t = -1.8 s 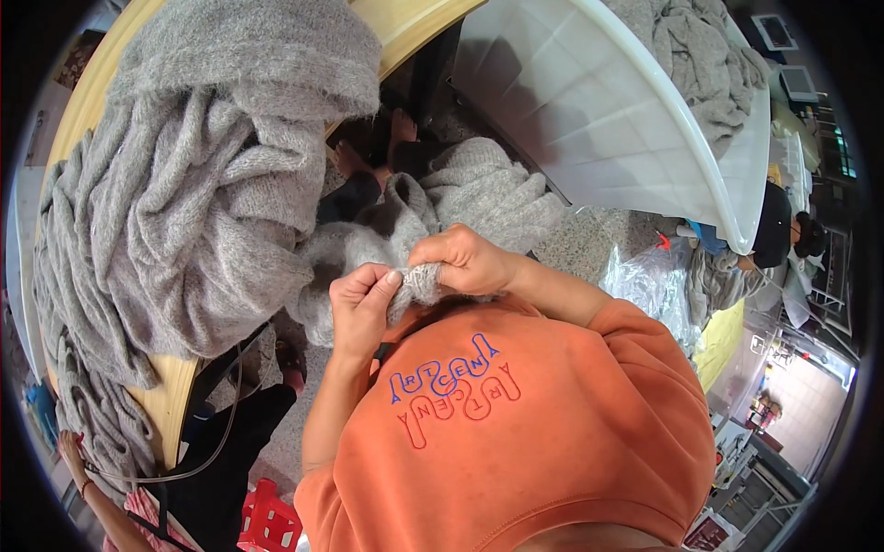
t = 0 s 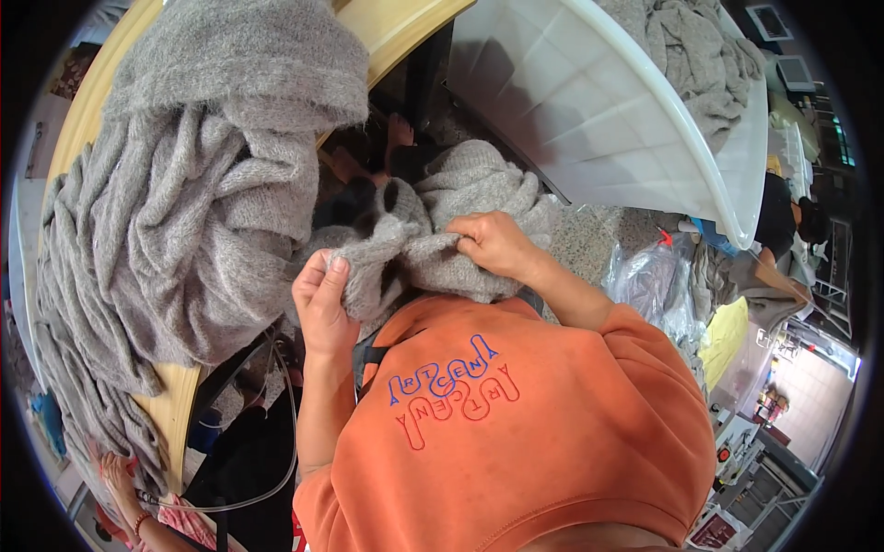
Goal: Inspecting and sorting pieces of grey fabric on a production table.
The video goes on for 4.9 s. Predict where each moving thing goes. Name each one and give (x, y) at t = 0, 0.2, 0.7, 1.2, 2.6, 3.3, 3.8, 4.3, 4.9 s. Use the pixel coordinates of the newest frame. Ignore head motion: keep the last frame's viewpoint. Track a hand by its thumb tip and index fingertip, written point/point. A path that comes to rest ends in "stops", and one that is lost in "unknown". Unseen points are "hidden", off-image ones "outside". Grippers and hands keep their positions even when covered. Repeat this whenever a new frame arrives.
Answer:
left hand: (344, 258)/(353, 258) (344, 270)/(348, 274) (403, 272)/(407, 273) (399, 281)/(401, 273) (391, 288)/(392, 281) (400, 291)/(396, 294) (385, 284)/(389, 281) (396, 290)/(399, 294) (401, 289)/(401, 285)
right hand: (465, 244)/(450, 233) (472, 223)/(452, 210) (429, 295)/(422, 289) (416, 287)/(417, 281) (421, 289)/(422, 282) (434, 289)/(412, 283) (422, 290)/(417, 278) (426, 295)/(425, 278) (426, 283)/(408, 268)

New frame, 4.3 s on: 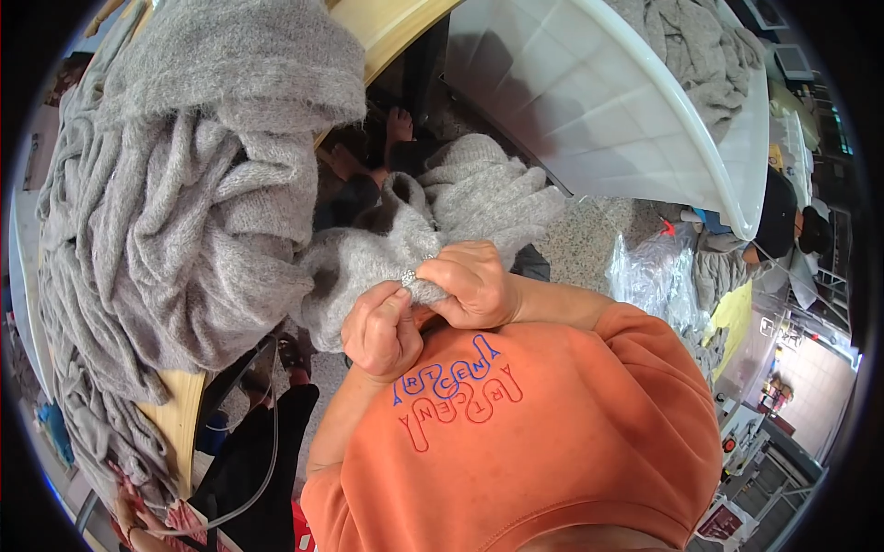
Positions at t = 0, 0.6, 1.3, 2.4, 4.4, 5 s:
grey knit cardigan: (431, 221) (431, 222) (408, 242) (425, 223) (431, 228) (435, 224)
left hand: (400, 291)/(404, 296) (405, 290)/(406, 286) (252, 399)/(246, 388) (398, 300)/(396, 297) (401, 285)/(402, 292) (396, 289)/(398, 289)
right hand: (431, 295)/(429, 279) (431, 283)/(412, 268) (450, 253)/(430, 249) (405, 305)/(396, 289) (421, 319)/(424, 315) (413, 292)/(411, 289)

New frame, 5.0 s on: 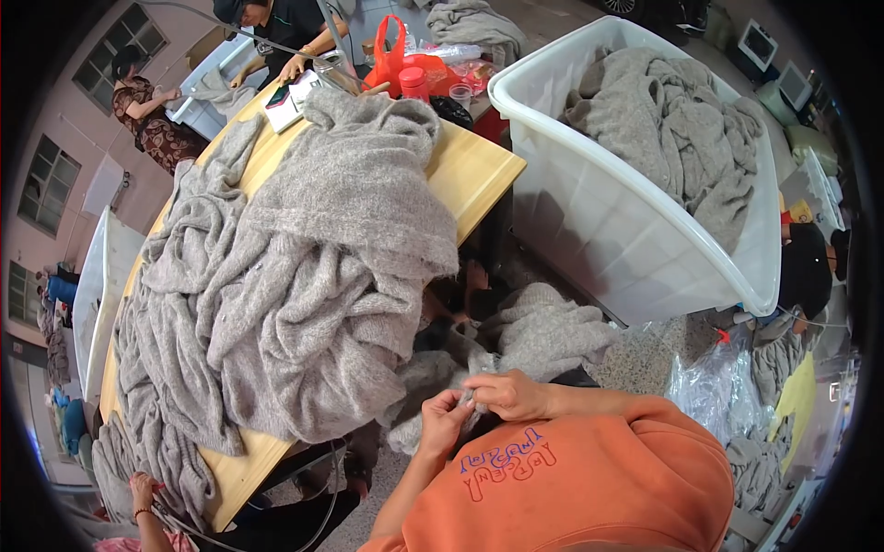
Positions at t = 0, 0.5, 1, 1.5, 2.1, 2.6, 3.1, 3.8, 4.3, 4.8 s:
grey knit cardigan: (504, 352) (504, 350) (503, 350) (514, 345) (505, 348) (702, 142) (670, 136) stops
grey knit cardigan: (356, 193) (356, 193) (356, 193) (356, 193) (356, 193) (356, 193) (354, 193) (361, 215) (181, 174) (283, 475)
left hand: (472, 401)/(474, 400) (467, 399)/(468, 397) (467, 398)/(466, 399) (463, 384)/(465, 385) (438, 401)/(420, 385) (668, 279)/(679, 196) (414, 255)/(417, 240) (317, 240)/(312, 232) unknown
right hand: (485, 402)/(484, 399) (483, 400)/(472, 394) (484, 400)/(476, 397) (477, 382)/(478, 378) (549, 343)/(547, 332) (656, 295)/(674, 274) (531, 343)/(526, 325) (478, 365)/(467, 346) (503, 379)/(493, 358) (530, 365)/(538, 311)

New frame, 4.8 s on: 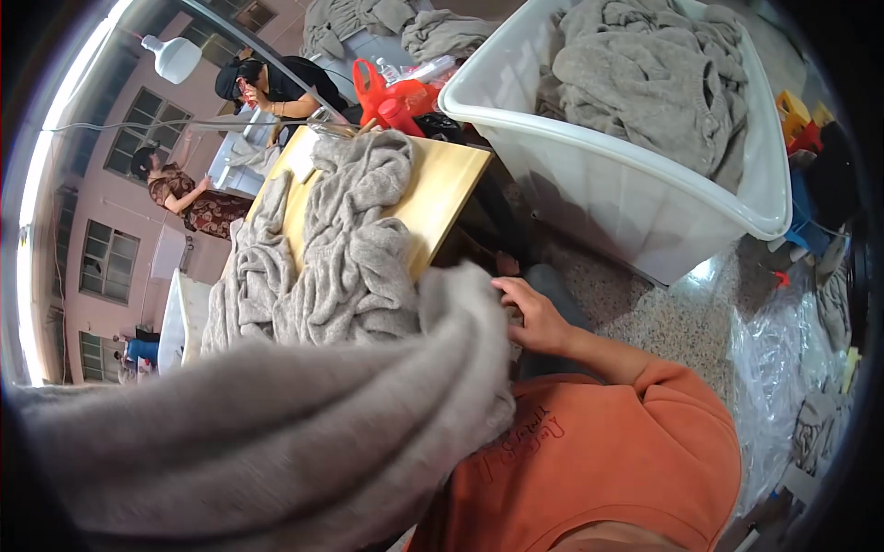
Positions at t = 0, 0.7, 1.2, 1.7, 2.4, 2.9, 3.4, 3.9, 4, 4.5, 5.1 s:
grey knit cardigan: (304, 428) (383, 432) (315, 456) (527, 308) (518, 345) (509, 322) (507, 339) (507, 338) (505, 335) (506, 335) (514, 328)
left hand: (157, 404)/(163, 398) (355, 379)/(367, 378) (166, 476)/(180, 462) (421, 321)/(438, 328) (479, 364)/(479, 348) (491, 348)/(483, 349) (450, 373)/(449, 372) (450, 381)/(448, 376) (463, 375)/(462, 366) (490, 372)/(491, 371) (479, 354)/(482, 357)
right hand: (498, 332)/(494, 283) (486, 391)/(463, 374) (433, 391)/(418, 377) (639, 312)/(637, 300) (508, 316)/(509, 314) (494, 350)/(492, 350) (525, 283)/(527, 286) (523, 297)/(524, 296) (503, 342)/(500, 336) (482, 365)/(484, 368) (494, 371)/(482, 373)

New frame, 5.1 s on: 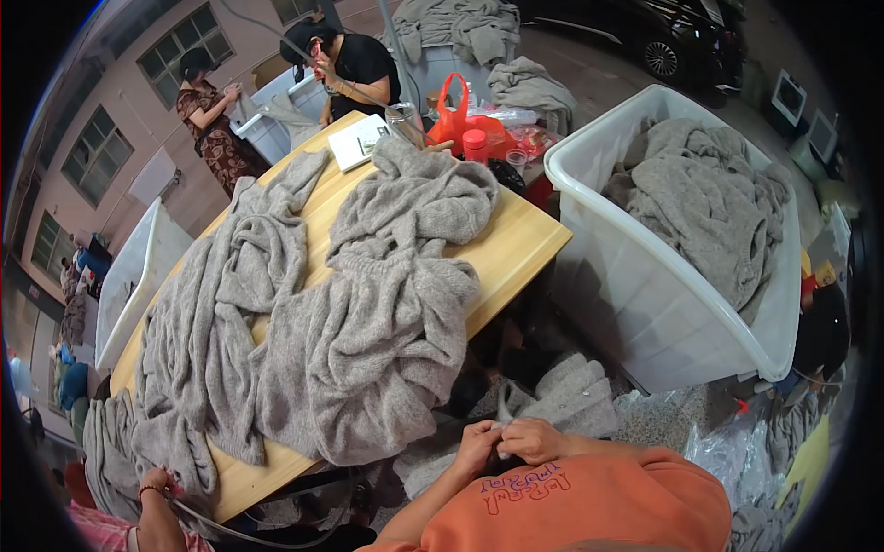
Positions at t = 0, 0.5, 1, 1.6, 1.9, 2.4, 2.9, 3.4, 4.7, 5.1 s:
grey knit cardigan: (532, 407) (532, 408) (525, 408) (497, 426) (497, 432) (511, 406) (522, 414) (519, 416) (522, 403) (523, 403)
left hand: (501, 427)/(503, 431) (493, 427)/(498, 429) (500, 440)/(501, 437) (495, 432)/(493, 429) (489, 441)/(484, 439) (481, 439)/(483, 437) (467, 431)/(471, 430) (449, 426)/(452, 424) (489, 436)/(490, 429) (492, 438)/(492, 435)
right hand: (516, 448)/(507, 448) (508, 441)/(508, 437) (510, 441)/(503, 435) (508, 428)/(513, 428) (518, 412)/(515, 412) (494, 441)/(492, 433) (526, 413)/(527, 406) (545, 410)/(536, 402) (501, 435)/(499, 431) (507, 436)/(499, 434)

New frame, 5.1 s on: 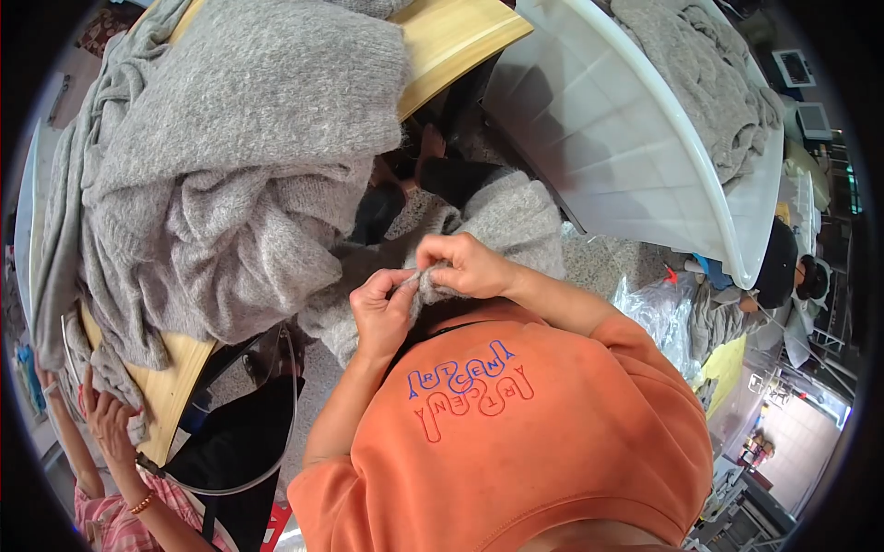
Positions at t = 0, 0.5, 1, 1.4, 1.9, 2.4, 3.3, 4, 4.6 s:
grey knit cardigan: (456, 232) (451, 234) (436, 249) (453, 239) (457, 241) (457, 235) (458, 235) (457, 234) (445, 247)
left hand: (416, 281)/(416, 276) (410, 280)/(412, 276) (388, 284)/(387, 278) (412, 291)/(413, 292) (371, 275)/(374, 273) (388, 273)/(388, 273) (411, 283)/(411, 279) (404, 274)/(405, 271) (384, 289)/(380, 285)
right hand: (436, 278)/(426, 275) (425, 275)/(433, 273) (449, 257)/(439, 242) (409, 286)/(413, 282) (492, 254)/(487, 239) (466, 280)/(457, 273) (434, 283)/(422, 274) (431, 280)/(434, 277) (461, 256)/(451, 241)

